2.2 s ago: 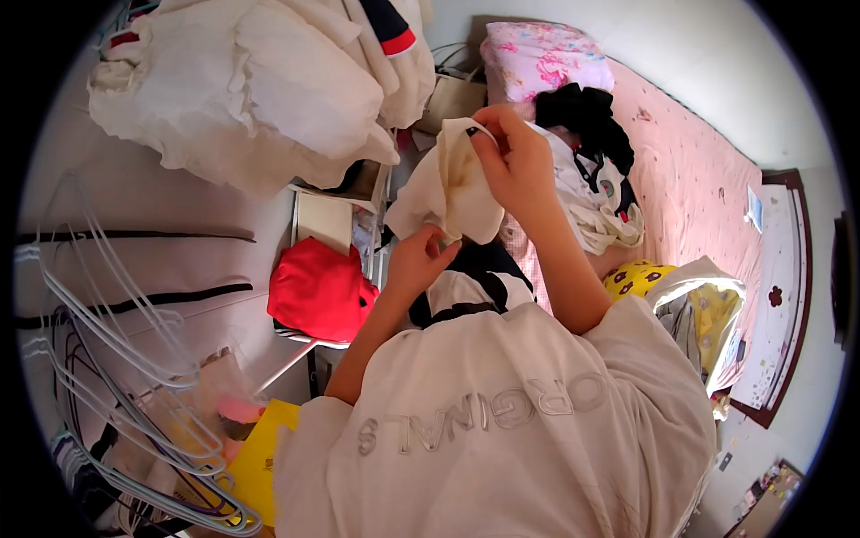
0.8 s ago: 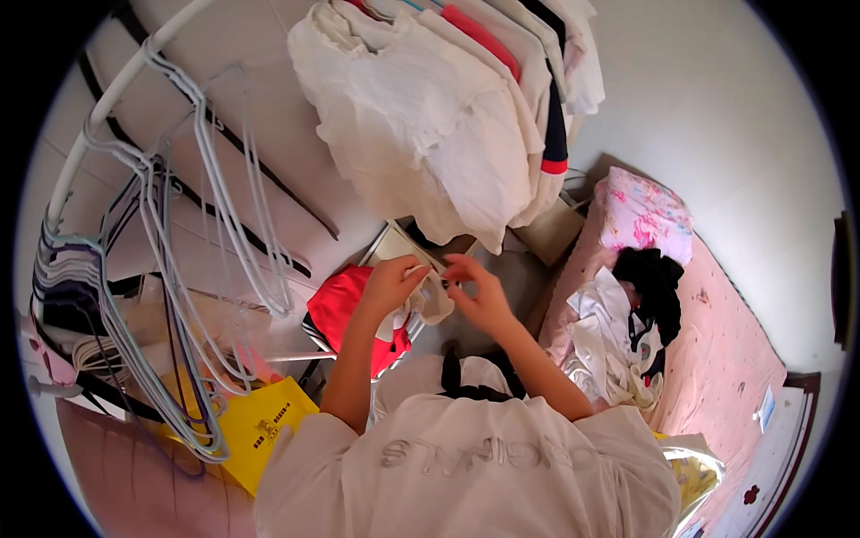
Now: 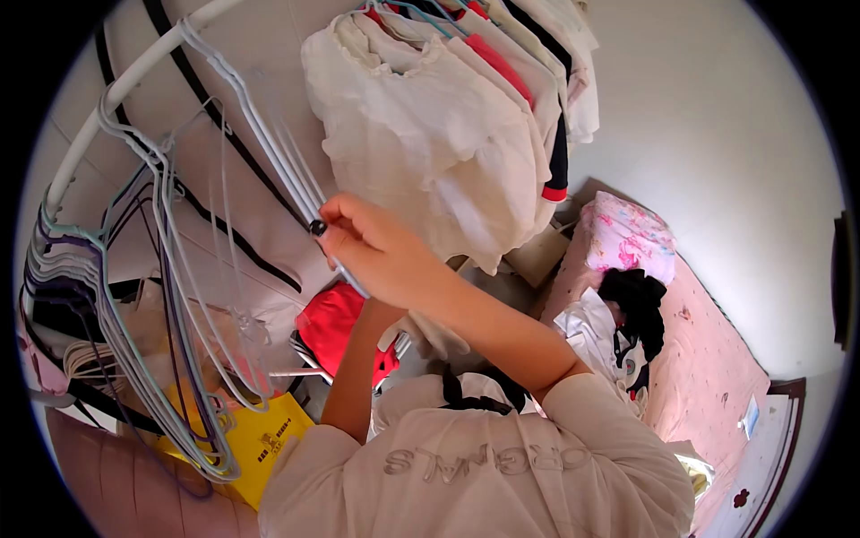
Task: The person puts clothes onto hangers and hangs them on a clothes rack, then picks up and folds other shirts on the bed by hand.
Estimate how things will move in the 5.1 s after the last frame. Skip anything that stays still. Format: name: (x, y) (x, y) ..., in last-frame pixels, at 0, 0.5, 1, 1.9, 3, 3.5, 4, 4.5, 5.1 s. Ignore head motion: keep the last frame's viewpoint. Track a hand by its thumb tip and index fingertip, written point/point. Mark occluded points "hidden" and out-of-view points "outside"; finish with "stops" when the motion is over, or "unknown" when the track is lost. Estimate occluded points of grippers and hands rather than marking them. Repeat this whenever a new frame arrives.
plain white T-shirt: (430, 332) (425, 312) (409, 292) (430, 291) (456, 305) (434, 277) (478, 307) (495, 329) (436, 305)
white plastic hanger: (282, 168) (414, 133) (515, 289) (514, 293) (485, 300) (520, 293) (534, 320) (493, 310) (471, 275)
left hand: (421, 276)/(419, 268) (424, 279)/(414, 280) (378, 270)/(381, 260) (401, 235)/(397, 227) (454, 269)/(460, 241) (361, 247)/(355, 237) (502, 274)/(508, 245) (495, 304)/(488, 291) (444, 286)/(426, 281)
right hand: (324, 241)/(320, 225) (521, 161)/(510, 149) (620, 351)/(612, 340) (624, 370)/(618, 362) (582, 357)/(569, 350) (595, 352)/(582, 349) (597, 369)/(583, 366) (592, 330)/(569, 327) (471, 317)/(474, 304)

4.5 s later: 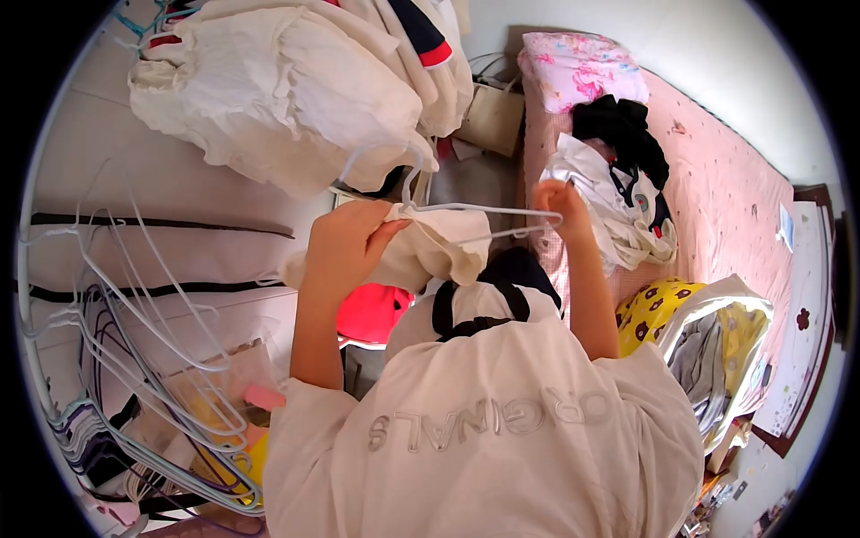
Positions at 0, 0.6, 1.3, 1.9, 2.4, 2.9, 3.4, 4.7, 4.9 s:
plain white T-shirt: (419, 249) (370, 243) (429, 241) (433, 237) (463, 234) (446, 225) (451, 208) (421, 235) (413, 253)
white plastic hanger: (427, 218) (381, 194) (390, 214) (405, 222) (415, 227) (425, 204) (460, 158) (410, 206) (389, 227)
left hand: (403, 221)/(388, 211) (339, 232)/(318, 238) (332, 246)/(316, 261) (351, 255)/(343, 244) (406, 248)/(392, 247) (394, 230)/(377, 223) (329, 208)/(322, 196) (323, 248)/(322, 246) (304, 254)/(306, 256)
right hand: (567, 185)/(539, 192) (429, 228)/(428, 213) (547, 176)/(546, 170) (558, 178)/(555, 173) (517, 194)/(517, 180) (519, 200)/(515, 182) (577, 176)/(579, 165) (518, 196)/(526, 187) (523, 227)/(521, 220)

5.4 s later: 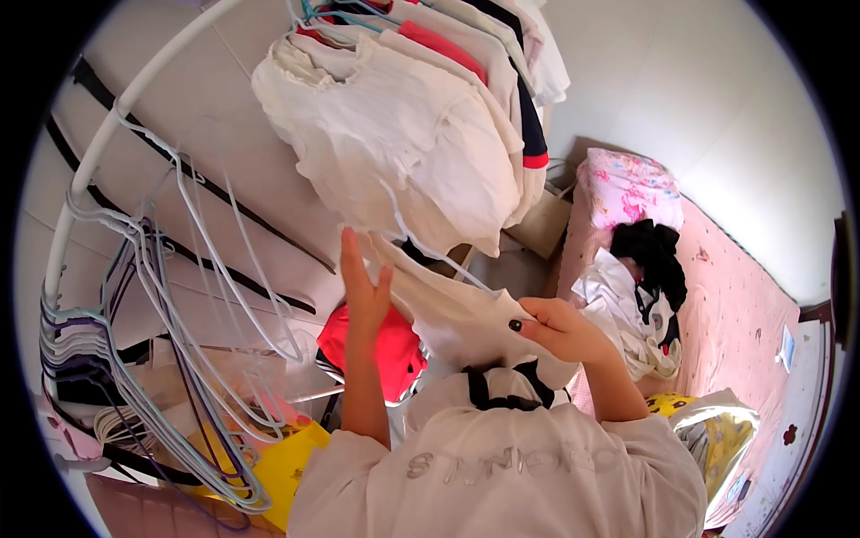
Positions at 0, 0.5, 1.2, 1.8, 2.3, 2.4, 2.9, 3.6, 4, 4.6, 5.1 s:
plain white T-shirt: (457, 316) (406, 200) (359, 151) (363, 156) (393, 113) (391, 109) (383, 117) (394, 135) (394, 135) (405, 139) (398, 134)
white plastic hanger: (430, 256) (343, 84) (313, 41) (333, 18) stops
left hand: (394, 264)/(353, 231) (449, 294)/(412, 254) (457, 287)/(428, 251) (467, 281)/(439, 245) (415, 118)/(382, 92) (416, 115)/(386, 89) (436, 150)/(408, 126) (490, 291)/(469, 274) (482, 199)/(470, 184) (474, 219)/(472, 206) (496, 334)/(494, 309)
right hand: (521, 328)/(517, 327) (448, 152)/(465, 153) (384, 69)/(367, 37) (372, 138)/(337, 118) (418, 81)/(388, 58) (420, 76)/(392, 52) (426, 86)/(401, 65) (521, 323)/(528, 312) (538, 189)/(558, 157) (570, 145)/(567, 140) (554, 346)/(567, 338)

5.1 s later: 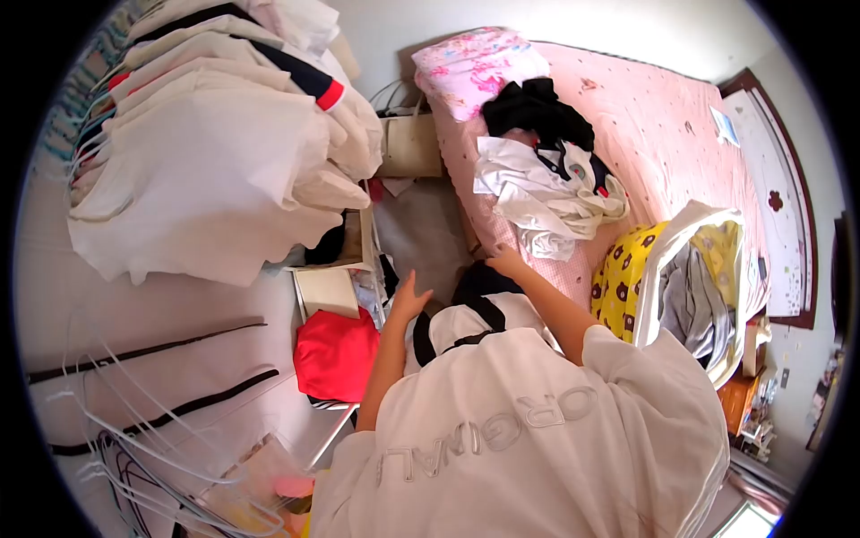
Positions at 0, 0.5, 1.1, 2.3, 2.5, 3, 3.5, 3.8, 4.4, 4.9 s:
white shirt with black lettering: (558, 213) (579, 199) (663, 144) (523, 195) (536, 180) (451, 242) (308, 320) (304, 311) (276, 352) (300, 322)
left hand: (424, 288)/(407, 266) (443, 283)/(434, 264) (461, 264)/(453, 222) (423, 289)/(412, 264) (421, 247)/(375, 206) (401, 246)/(404, 222) (314, 290)/(315, 276) (291, 310)/(295, 289) (261, 342)/(254, 330) (298, 342)/(282, 330)
right hand: (485, 264)/(493, 246) (546, 233)/(566, 211) (481, 248)/(482, 246) (563, 179)/(558, 142) (595, 186)/(578, 127) (501, 137)/(492, 125) (393, 310)/(382, 251) (351, 312)/(339, 260) (358, 295)/(346, 282) (291, 278)/(279, 274)

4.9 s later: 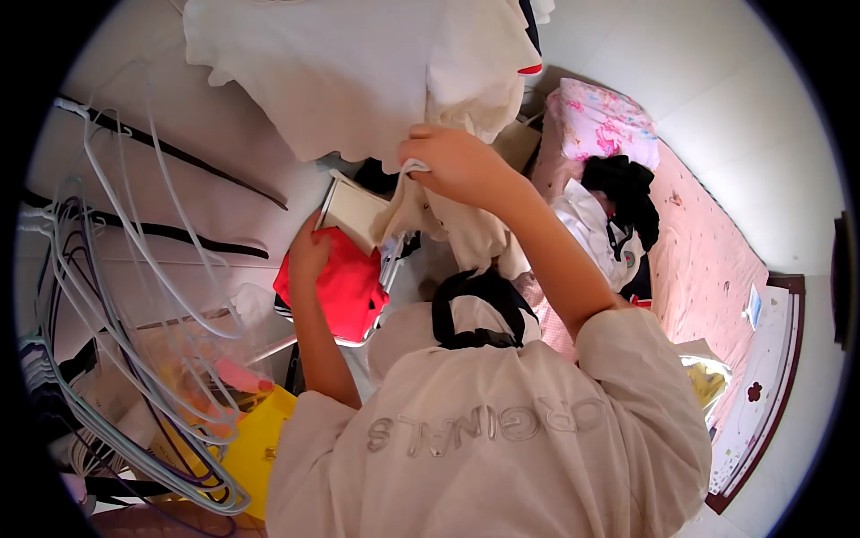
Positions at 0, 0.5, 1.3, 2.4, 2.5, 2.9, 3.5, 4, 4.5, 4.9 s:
white shirt with black lettering: (450, 215) (387, 205) (394, 220) (350, 265) (354, 243) (367, 236) (373, 224) (387, 216) (396, 211) (433, 207)
white plastic hanger: (150, 229) (150, 229) (150, 229) (136, 75) (244, 58) (435, 125) (504, 207) (526, 218) (521, 218) (522, 231)
left hand: (334, 240)/(322, 219) (327, 221)/(311, 200) (312, 216)/(321, 225) (295, 218)/(291, 212) (290, 214)/(291, 206) (308, 205)/(310, 190) (312, 188)/(320, 166) (321, 175)/(330, 150) (343, 163)/(348, 140) (388, 165)/(402, 139)
right hand: (417, 175)/(407, 164) (380, 153)/(367, 139) (427, 155)/(422, 137) (197, 182)/(171, 134) (297, 120)/(262, 75) (562, 199)/(548, 186) (624, 264)/(614, 251) (639, 273)/(633, 260) (625, 287)/(617, 276) (645, 301)/(636, 286)

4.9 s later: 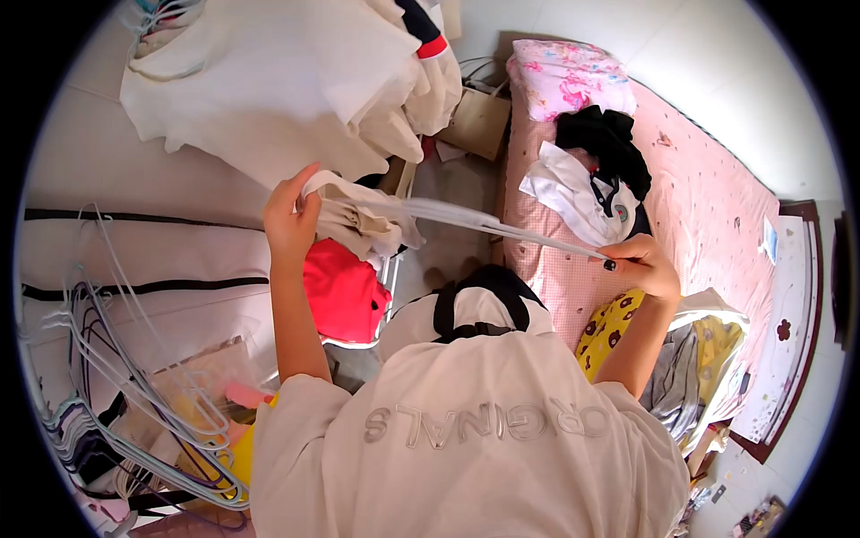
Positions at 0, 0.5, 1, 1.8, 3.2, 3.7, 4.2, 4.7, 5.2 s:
white shirt with black lettering: (360, 219) (425, 198) (422, 182) (387, 229) (475, 245) (477, 251) (452, 232) (408, 251) (460, 242)
white plastic hanger: (457, 219) (538, 206) (485, 205) (497, 223) (508, 211) (478, 201) (430, 141) (390, 161) (374, 203)
left hand: (311, 194)/(314, 168) (364, 180)/(366, 155) (390, 155)/(400, 140) (317, 227)/(302, 209) (485, 206)/(494, 179) (479, 211)/(484, 198) (419, 168)/(409, 157) (364, 192)/(351, 202) (328, 248)/(321, 253)
right hand: (611, 267)/(596, 252) (674, 245)/(664, 237) (616, 247)/(601, 236) (583, 271)/(568, 264) (593, 261)/(580, 252) (582, 244)/(569, 233) (531, 210)/(527, 197) (476, 226)/(463, 211) (564, 181)/(555, 175)

